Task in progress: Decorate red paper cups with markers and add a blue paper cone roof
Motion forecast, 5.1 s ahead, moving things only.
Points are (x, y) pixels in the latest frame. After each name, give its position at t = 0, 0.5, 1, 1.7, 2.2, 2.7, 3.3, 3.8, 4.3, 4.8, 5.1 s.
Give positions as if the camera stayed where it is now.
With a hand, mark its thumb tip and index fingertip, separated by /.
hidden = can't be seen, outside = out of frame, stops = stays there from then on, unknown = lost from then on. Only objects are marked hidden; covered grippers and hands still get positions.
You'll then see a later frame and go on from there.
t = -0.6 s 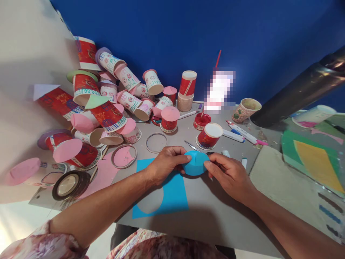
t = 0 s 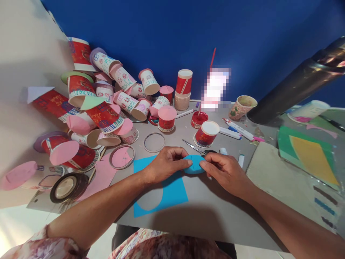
blue paper circle cone: (194, 164) (195, 166) (195, 165) (199, 153) (191, 164) (196, 166) (198, 170) (199, 171) (199, 172) (201, 173) (199, 176)
left hand: (196, 162)/(188, 167) (198, 165)/(191, 170) (198, 169)/(197, 171) (194, 153)/(187, 167) (183, 163)/(187, 163) (191, 160)/(190, 166) (192, 162)/(188, 171) (194, 163)/(186, 171) (195, 162)/(187, 171) (199, 166)/(188, 172) (198, 168)/(188, 176)
right hand: (200, 161)/(210, 175) (199, 164)/(211, 175) (200, 167)/(201, 170) (205, 161)/(204, 164) (196, 171)/(201, 152) (200, 163)/(205, 171) (200, 162)/(198, 162) (201, 161)/(205, 168) (202, 161)/(207, 169) (203, 161)/(211, 171) (200, 165)/(202, 172)

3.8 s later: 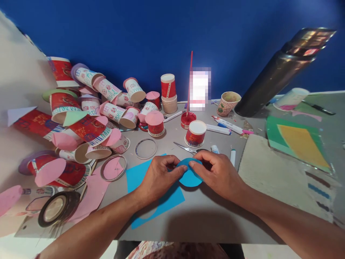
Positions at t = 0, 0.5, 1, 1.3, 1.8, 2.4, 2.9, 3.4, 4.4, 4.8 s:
blue paper circle cone: (190, 173) (190, 174) (192, 175) (191, 179) (190, 180) (190, 178) (190, 176) (190, 177) (184, 176) (184, 171)
left hand: (185, 166)/(178, 175) (185, 165)/(179, 175) (189, 168)/(180, 176) (189, 170)/(181, 180) (190, 172)/(180, 182) (189, 171)/(180, 179) (189, 170)/(178, 180) (186, 169)/(177, 178) (181, 169)/(181, 178) (181, 164)/(181, 170)
right hand: (192, 163)/(196, 170) (192, 163)/(199, 171) (193, 163)/(202, 172) (190, 168)/(194, 174) (190, 168)/(197, 179) (190, 166)/(199, 176) (191, 165)/(203, 176) (190, 169)/(198, 177) (191, 168)/(203, 178) (189, 165)/(198, 175)

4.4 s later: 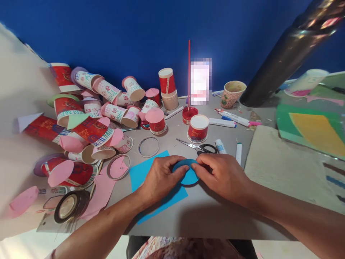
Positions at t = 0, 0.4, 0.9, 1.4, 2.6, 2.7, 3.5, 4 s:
blue paper circle cone: (187, 172) (187, 167) (187, 157) (182, 156) (185, 161) (185, 162) (187, 163) (188, 159)
white and blue glue stick: (220, 147) (220, 147) (220, 147) (220, 147) (198, 158) (197, 158) (196, 162) (199, 157)
left hand: (184, 165)/(185, 174) (184, 160)/(184, 167) (173, 145)/(191, 153) (166, 139)/(186, 149) (170, 143)/(195, 153) (173, 146)/(197, 155) (169, 142)/(190, 148) (188, 167)/(201, 154)
right hand: (194, 164)/(207, 173) (192, 161)/(202, 171) (199, 150)/(206, 163) (221, 128)/(227, 140) (196, 160)/(199, 161) (195, 159)/(198, 160) (195, 163)/(195, 163) (197, 158)/(196, 158)

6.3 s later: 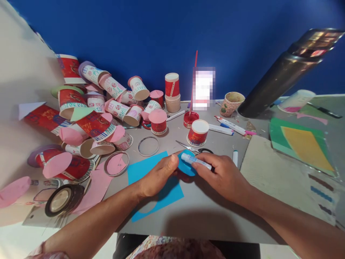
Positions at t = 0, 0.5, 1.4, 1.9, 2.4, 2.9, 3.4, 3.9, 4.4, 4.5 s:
blue paper circle cone: (187, 164) (186, 165) (185, 167) (184, 170) (182, 165) (179, 168) (172, 179) stops
white and blue glue stick: (196, 161) (196, 163) (195, 164) (195, 168) (191, 163) (204, 141) (226, 127) (225, 128) (217, 144) (215, 143)
red paper cup with white base: (198, 133) (198, 133) (198, 133) (198, 133) (198, 133) (198, 133) (197, 134) (198, 132) (195, 137) (194, 142)
left hand: (176, 154)/(195, 167) (180, 159)/(191, 172) (178, 157)/(192, 174) (182, 158)/(198, 167) (192, 177)/(194, 157) (187, 170)/(190, 153) (201, 154)/(192, 132) (205, 140)/(195, 126) (196, 148)/(201, 129) (194, 153)/(202, 134)
right hand: (192, 162)/(192, 168) (192, 165)/(193, 167) (191, 166)/(191, 165) (191, 168)/(188, 168) (193, 160)/(204, 177) (207, 142)/(206, 150) (224, 126)/(221, 124) (221, 130)/(219, 127) (214, 146)/(210, 142) (212, 144)/(208, 140)

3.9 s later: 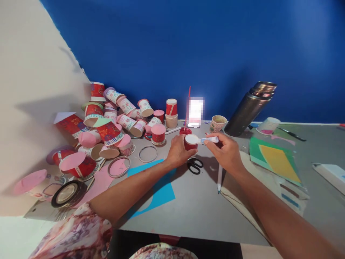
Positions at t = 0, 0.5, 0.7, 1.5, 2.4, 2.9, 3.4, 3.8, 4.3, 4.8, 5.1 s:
blue paper circle cone: (166, 177) (166, 177) (166, 177) (166, 177) (166, 177) (166, 177) (166, 177) (163, 174) (175, 144) (167, 153) (165, 154)
white and blue glue stick: (210, 140) (201, 149) (199, 148) (200, 152) (201, 150) (210, 143) (200, 159) (177, 177) (206, 156) (194, 162) (191, 161)
red paper cup with white base: (191, 144) (187, 147) (186, 150) (183, 153) (186, 157) (173, 141) (153, 154) (153, 156) (165, 159) (169, 165) (171, 167)
left hand: (196, 150)/(189, 139) (188, 155)/(192, 141) (186, 159)/(193, 144) (185, 161)/(189, 145) (190, 165)/(191, 149) (179, 143)/(173, 132) (157, 155)/(151, 144) (155, 158)/(152, 146) (169, 165)/(165, 149) (163, 158)/(169, 149) (166, 151)/(162, 156)
right hand: (206, 141)/(206, 140) (198, 150)/(196, 148) (197, 149)/(195, 147) (196, 153)/(194, 153) (199, 152)/(196, 150) (205, 144)/(205, 143) (196, 154)/(196, 159) (178, 177)/(177, 180) (189, 146)/(198, 149) (180, 154)/(188, 159) (176, 154)/(185, 158)

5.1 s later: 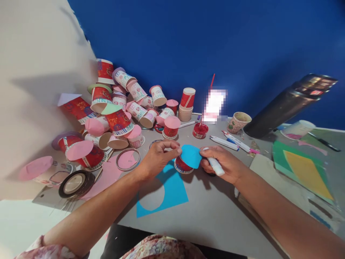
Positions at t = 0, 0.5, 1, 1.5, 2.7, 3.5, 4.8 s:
white and blue glue stick: (215, 165) (213, 163) (212, 164) (212, 164) (207, 153) (209, 157) (212, 158)
left hand: (185, 149)/(179, 154) (182, 148)/(176, 154) (182, 151)/(176, 156) (183, 151)/(176, 156) (188, 156)/(189, 145) (186, 156)/(188, 145) (184, 153)/(182, 138)
right hand: (198, 154)/(205, 159) (197, 152)/(205, 158) (196, 154)/(203, 159) (196, 154)/(203, 159) (195, 152)/(188, 147) (192, 159)/(190, 148) (198, 155)/(195, 146)

